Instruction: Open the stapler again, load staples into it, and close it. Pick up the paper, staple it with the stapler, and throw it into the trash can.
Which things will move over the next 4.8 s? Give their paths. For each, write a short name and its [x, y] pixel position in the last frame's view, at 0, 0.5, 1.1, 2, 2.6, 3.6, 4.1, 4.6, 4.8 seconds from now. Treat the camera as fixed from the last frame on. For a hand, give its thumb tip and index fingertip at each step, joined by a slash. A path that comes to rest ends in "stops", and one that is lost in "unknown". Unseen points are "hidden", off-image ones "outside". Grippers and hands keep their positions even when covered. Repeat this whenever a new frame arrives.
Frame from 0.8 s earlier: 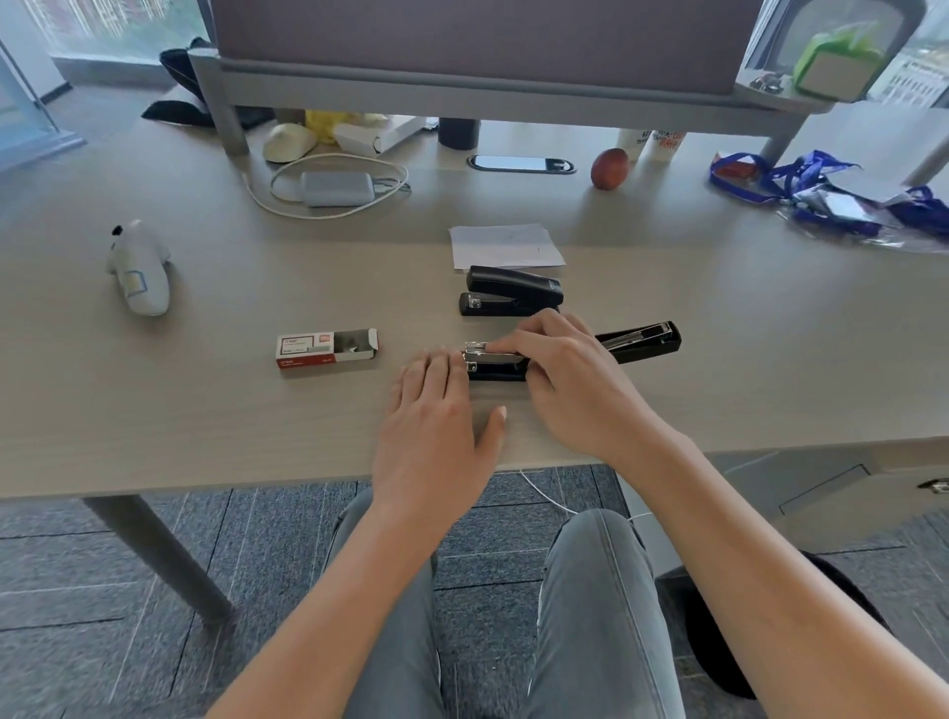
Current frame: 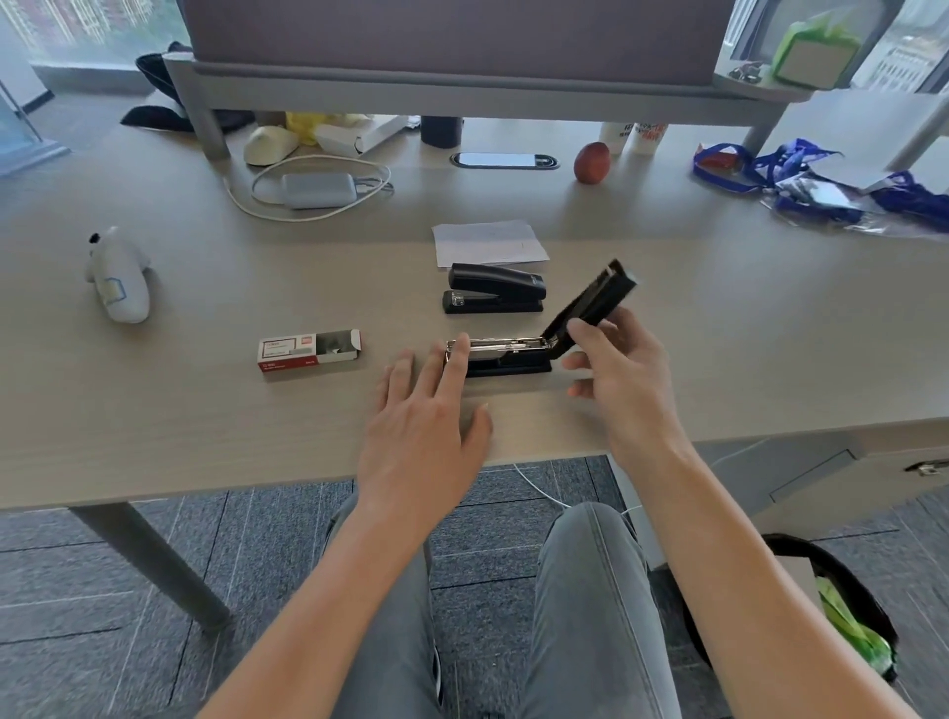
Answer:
black stapler: [512, 353] [501, 349] [527, 335] [594, 244] [602, 252] [612, 302] [600, 309] stops
white sheet of paper: [489, 243] [489, 243] [489, 243] [512, 235] [525, 187] [570, 223] [577, 233] stops
left hand: [484, 403]/[457, 331] [485, 402]/[445, 317] [483, 342]/[455, 277] [497, 243]/[494, 239] [487, 184]/[480, 196] [540, 217]/[550, 214] [554, 229]/[557, 226] [540, 250]/[550, 240] [537, 260]/[550, 252]
right hand: [576, 323]/[574, 310] [508, 357]/[497, 319] [538, 357]/[545, 328] [579, 266]/[589, 261] [600, 243]/[586, 270] [610, 258]/[576, 297] [592, 263]/[565, 306] stops

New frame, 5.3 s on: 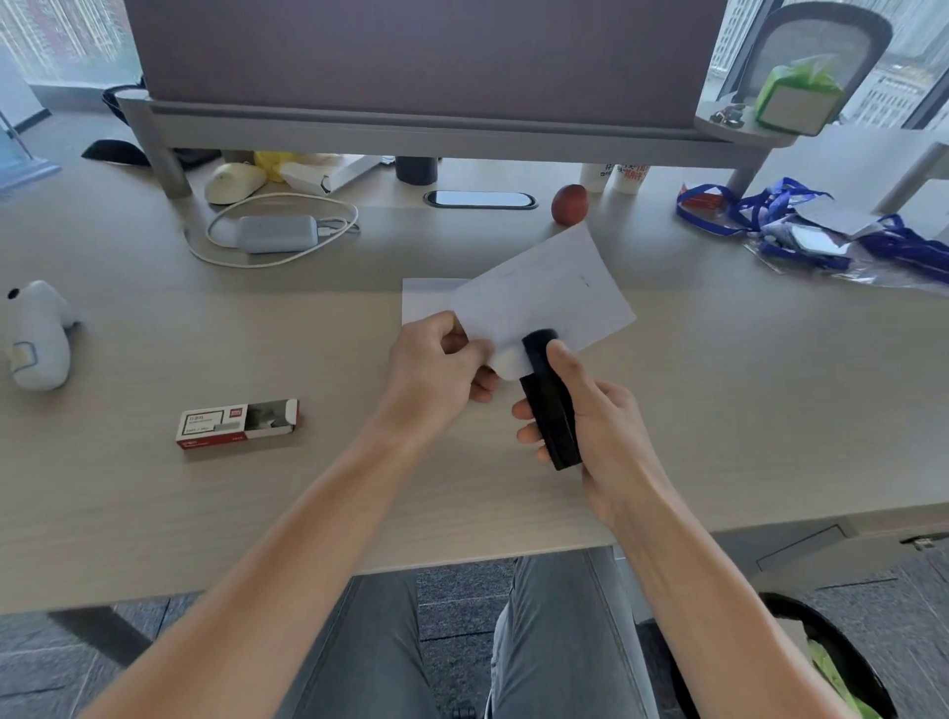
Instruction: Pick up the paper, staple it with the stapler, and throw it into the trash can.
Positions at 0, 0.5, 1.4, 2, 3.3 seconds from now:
black stapler: [550, 399] [504, 421] [505, 442] [505, 459] hidden
white sheet of paper: [540, 298] [445, 293] [617, 448] [738, 582] outside
left hand: [480, 348]/[488, 345] [384, 335]/[399, 327] [513, 424]/[529, 444] [631, 472]/[662, 522] outside/[804, 716]
right hand: [553, 345]/[521, 391] [507, 439]/[505, 423] [685, 444]/[667, 468] [905, 584]/[810, 594] outside

